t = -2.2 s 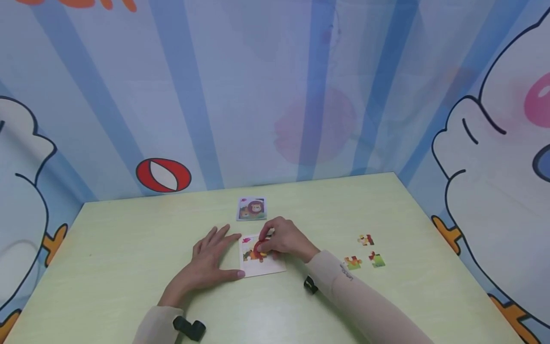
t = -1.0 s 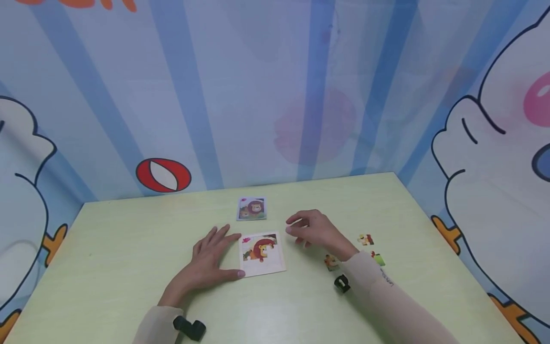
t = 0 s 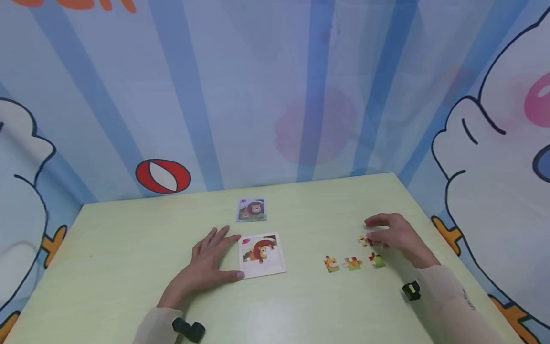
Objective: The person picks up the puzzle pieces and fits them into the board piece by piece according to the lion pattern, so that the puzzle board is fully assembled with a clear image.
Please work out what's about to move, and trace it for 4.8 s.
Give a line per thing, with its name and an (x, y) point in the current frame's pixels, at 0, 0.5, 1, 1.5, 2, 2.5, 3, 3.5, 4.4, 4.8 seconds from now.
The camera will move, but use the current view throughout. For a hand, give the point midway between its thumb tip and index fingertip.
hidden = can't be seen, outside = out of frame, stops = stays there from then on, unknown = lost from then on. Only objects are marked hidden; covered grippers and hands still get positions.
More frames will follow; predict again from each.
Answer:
yellow and red lion-face puzzle piece: (365, 241) (365, 241) (365, 240) (359, 239) (331, 235) (306, 239) (286, 243) (271, 250) stops
right hand: (357, 225) (361, 232) (360, 235) (355, 232) (331, 227) (307, 230) (288, 232) (275, 239) stops

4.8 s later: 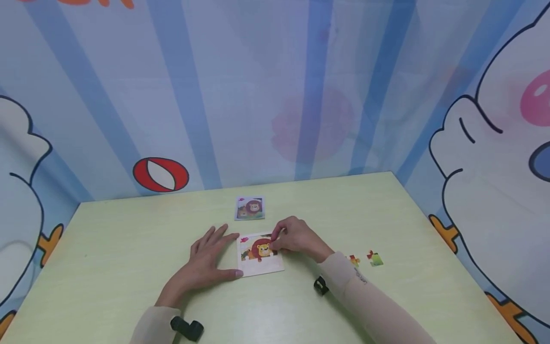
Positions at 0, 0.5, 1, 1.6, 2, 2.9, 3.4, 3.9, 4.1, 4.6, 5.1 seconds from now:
orange lion-cub puzzle piece: (330, 262) (330, 262) (330, 262) (331, 262) (329, 264) (281, 256) (259, 259) (248, 263) stops
right hand: (271, 239) (295, 230) (320, 248) (323, 256) (323, 253) (279, 243) (258, 245) (249, 250) (248, 252) (249, 252) (257, 249)

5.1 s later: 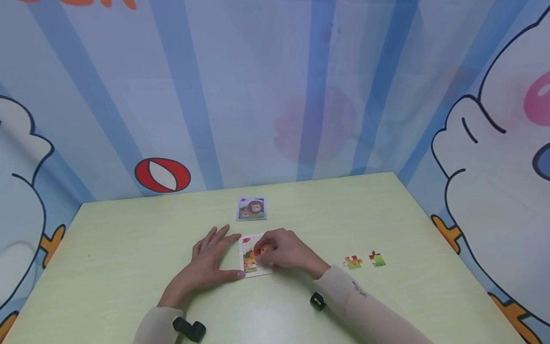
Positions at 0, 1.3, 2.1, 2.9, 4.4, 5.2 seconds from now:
orange, red and green puzzle piece: (353, 262) (353, 262) (352, 261) (318, 252) (264, 264) (264, 265)
right hand: (258, 250) (344, 251) (345, 255) (313, 243) (265, 254) (267, 253)

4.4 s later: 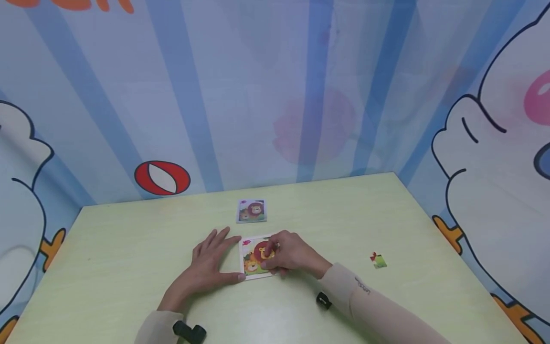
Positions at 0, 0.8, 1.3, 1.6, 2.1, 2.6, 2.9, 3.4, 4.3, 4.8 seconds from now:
green puzzle piece with red tip: (379, 261) (379, 261) (379, 261) (379, 261) (379, 261) (379, 261) (378, 258) (380, 258) (370, 251) (356, 249)
right hand: (265, 256) (267, 255) (293, 233) (318, 229) (349, 238) (368, 247) (366, 251) (367, 252) (358, 238) (347, 238)

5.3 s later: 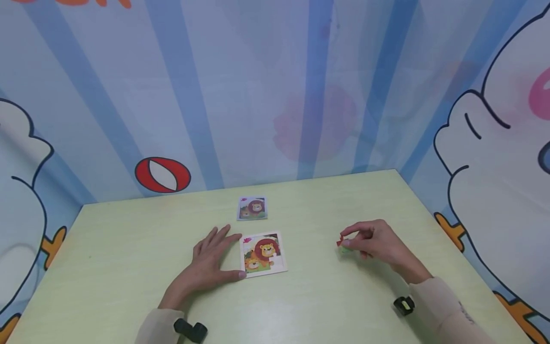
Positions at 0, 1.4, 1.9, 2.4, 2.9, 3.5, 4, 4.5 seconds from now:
green puzzle piece with red tip: (345, 247) (308, 248) (294, 251) (284, 257) (277, 263) (276, 263) (276, 263) hidden
right hand: (336, 235) (302, 236) (290, 239) (282, 244) (276, 249) stops

